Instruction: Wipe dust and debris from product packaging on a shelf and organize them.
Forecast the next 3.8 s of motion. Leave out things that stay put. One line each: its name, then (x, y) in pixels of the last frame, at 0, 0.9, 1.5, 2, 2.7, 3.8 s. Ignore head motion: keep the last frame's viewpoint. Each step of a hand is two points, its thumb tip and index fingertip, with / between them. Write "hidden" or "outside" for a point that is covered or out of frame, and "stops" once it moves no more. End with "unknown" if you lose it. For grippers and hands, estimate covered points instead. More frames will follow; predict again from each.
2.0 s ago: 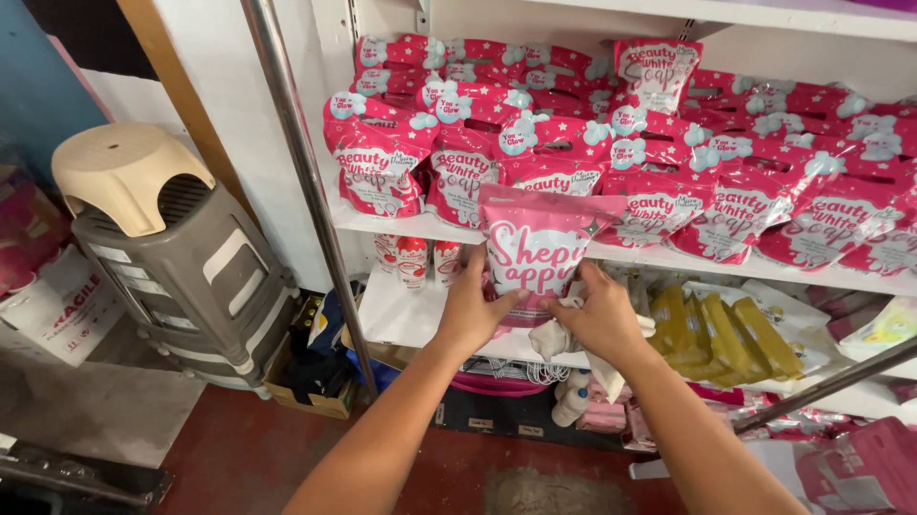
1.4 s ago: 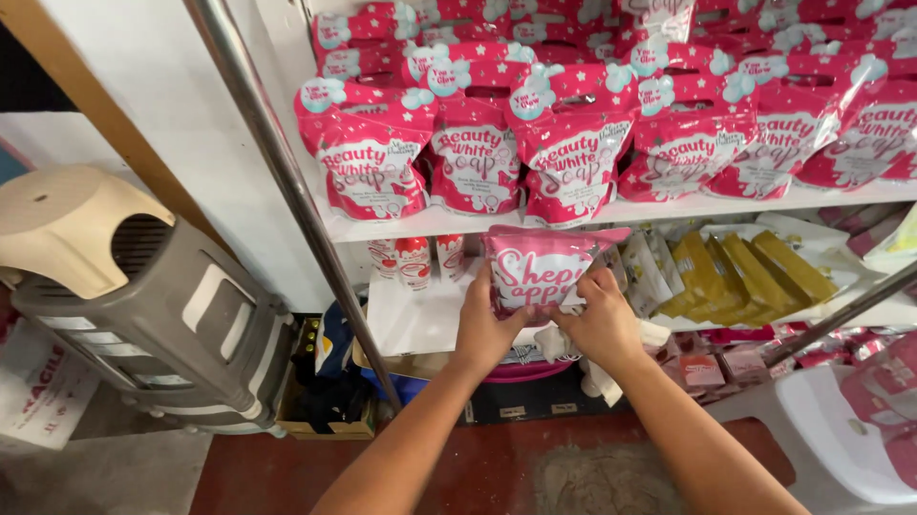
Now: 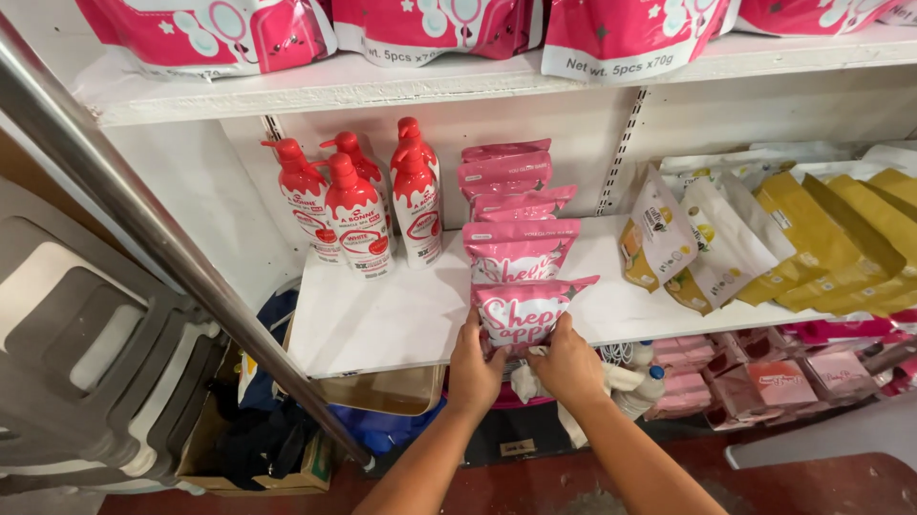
beige wiping cloth: (533, 383) (531, 378) (533, 382) (542, 375) (566, 328) (562, 331)
left hand: (505, 349)/(473, 304) (507, 351)/(488, 319) (521, 349)/(485, 309) (529, 347)/(468, 294) (534, 340)/(459, 273) (530, 338)/(462, 272)
right hand: (527, 356)/(558, 329) (527, 350)/(559, 329) (526, 354)/(562, 312) (525, 346)/(553, 290) (558, 288)/(561, 256) (561, 292)/(554, 271)

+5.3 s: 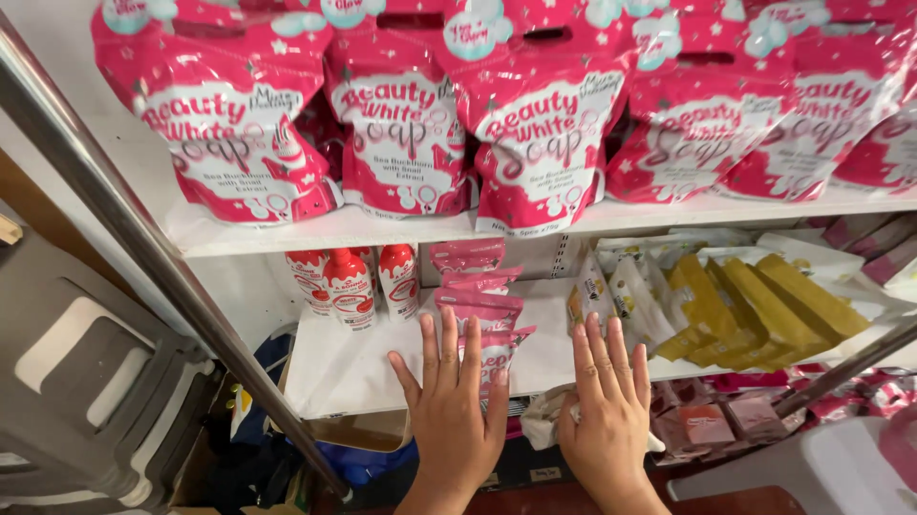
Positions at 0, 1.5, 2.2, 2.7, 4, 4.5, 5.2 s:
beige wiping cloth: (547, 416) (750, 470) (916, 484) outside outside outside outside
left hand: (503, 373)/(469, 318) (467, 442)/(367, 210) (612, 425)/(477, 149) (607, 447)/(496, 149) outside outside outside
right hand: (580, 395)/(583, 325) (833, 371)/(874, 117) outside (909, 443)/outside outside outside outside

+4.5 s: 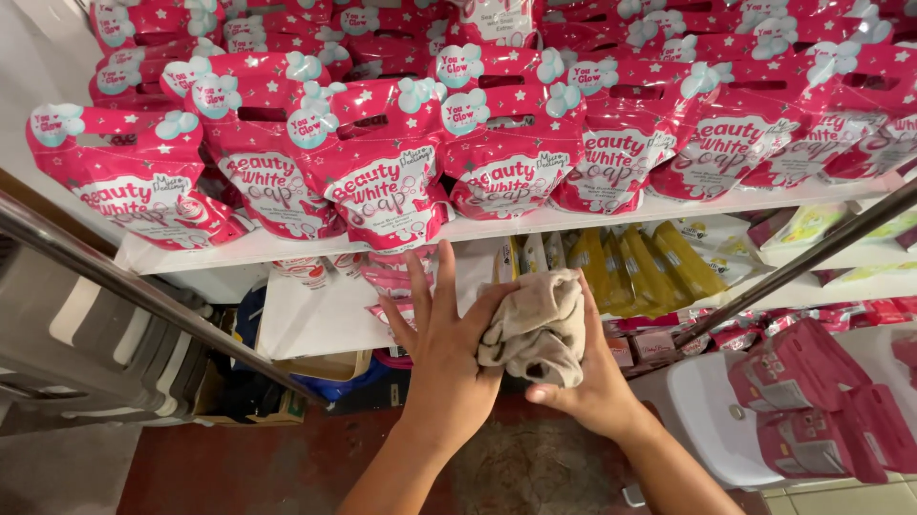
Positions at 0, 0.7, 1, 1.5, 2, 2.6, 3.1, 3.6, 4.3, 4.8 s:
beige wiping cloth: (537, 329) (753, 300) (817, 324) (801, 337) (817, 394) outside (909, 508) (901, 509) (892, 501) (878, 463)
left hand: (504, 347)/(508, 286) (672, 352)/(687, 266) (734, 355)/(736, 272) (738, 329)/(752, 241) (752, 364)/(824, 297) (862, 470)/outside (873, 449)/outside (875, 462)/outside (870, 448)/outside (853, 430)/outside
right hand: (532, 395)/(577, 278) (713, 332)/(791, 257) (778, 340)/(914, 268) (789, 362)/(862, 302) (795, 406)/(908, 384) outside (876, 508)/outside (866, 510)/outside (869, 510)/outside (862, 474)/outside

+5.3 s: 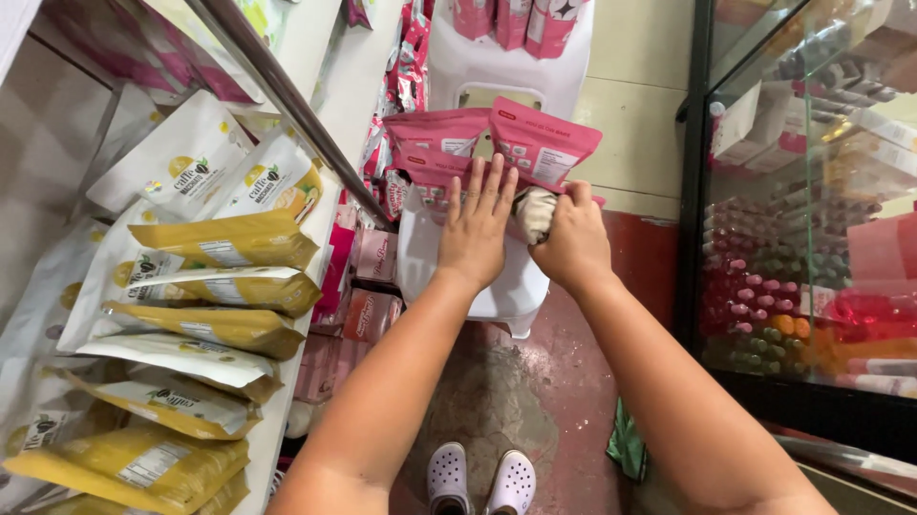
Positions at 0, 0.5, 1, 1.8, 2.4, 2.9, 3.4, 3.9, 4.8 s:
beige wiping cloth: (534, 215) (563, 250) (530, 337) outside outside outside outside outside hidden
pink Shepu Appu juice pouch: (552, 196) (542, 215) (486, 285) outside outside outside outside outside outside
left hand: (489, 223)/(511, 166) (511, 234)/(492, 169) (495, 318)/(480, 265) outside outside outside outside outside outside
right hand: (542, 235)/(558, 206) (555, 273)/(579, 239) (528, 375)/(540, 316) outside/(312, 511) outside outside outside outside unknown

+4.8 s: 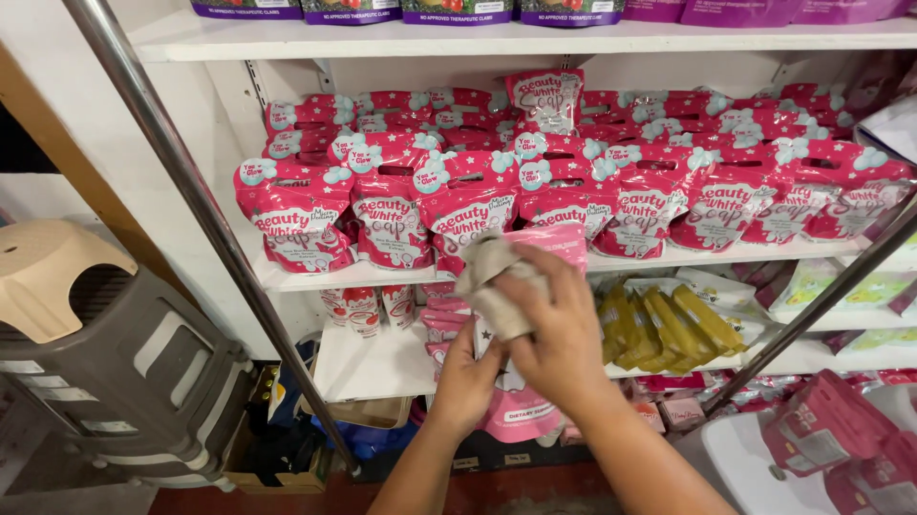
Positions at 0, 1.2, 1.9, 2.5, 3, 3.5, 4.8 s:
beige wiping cloth: (496, 283) (512, 299) (591, 325) (598, 278) (492, 313) (554, 288) (488, 261)
pink Shepu Appu juice pouch: (527, 336) (482, 312) (475, 313) (489, 317) (490, 268) (520, 279) (517, 312)
left hand: (505, 335)/(500, 306) (459, 303)/(487, 288) (419, 289)/(456, 276) (449, 297)/(469, 282) (455, 270)/(503, 274) (502, 260)/(516, 247) (511, 352)/(497, 303)
right hand: (503, 327)/(491, 284) (493, 356)/(514, 286) (585, 358)/(593, 333) (582, 298)/(610, 265) (491, 370)/(483, 322) (503, 332)/(568, 265) (502, 304)/(483, 272)

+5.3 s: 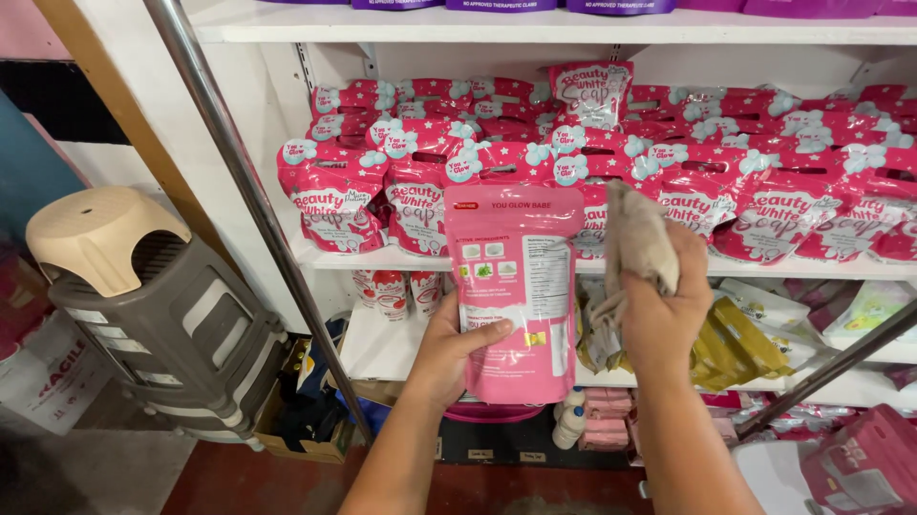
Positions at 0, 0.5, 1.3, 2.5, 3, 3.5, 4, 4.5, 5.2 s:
beige wiping cloth: (636, 255) (609, 286) (561, 300) (541, 266) (493, 298) (582, 289) (592, 334) (633, 299) (570, 312)
pink Shepu Appu juice pouch: (516, 293) (525, 298) (492, 287) (529, 310) (523, 273) (511, 296) (555, 287) (539, 304) (521, 268)
left hand: (507, 325)/(497, 284) (511, 331)/(501, 291) (467, 287)/(470, 264) (506, 313)/(518, 298) (500, 323)/(505, 302) (505, 305)/(487, 270) (538, 354)/(533, 301) (527, 338)/(503, 300) (525, 305)/(494, 278)
right hand: (634, 271)/(651, 230) (612, 294)/(609, 255) (559, 344)/(558, 304) (549, 306)/(528, 274) (509, 341)/(488, 310) (584, 312)/(606, 277) (575, 293)/(580, 274) (610, 282)/(626, 263) (577, 346)/(570, 315)

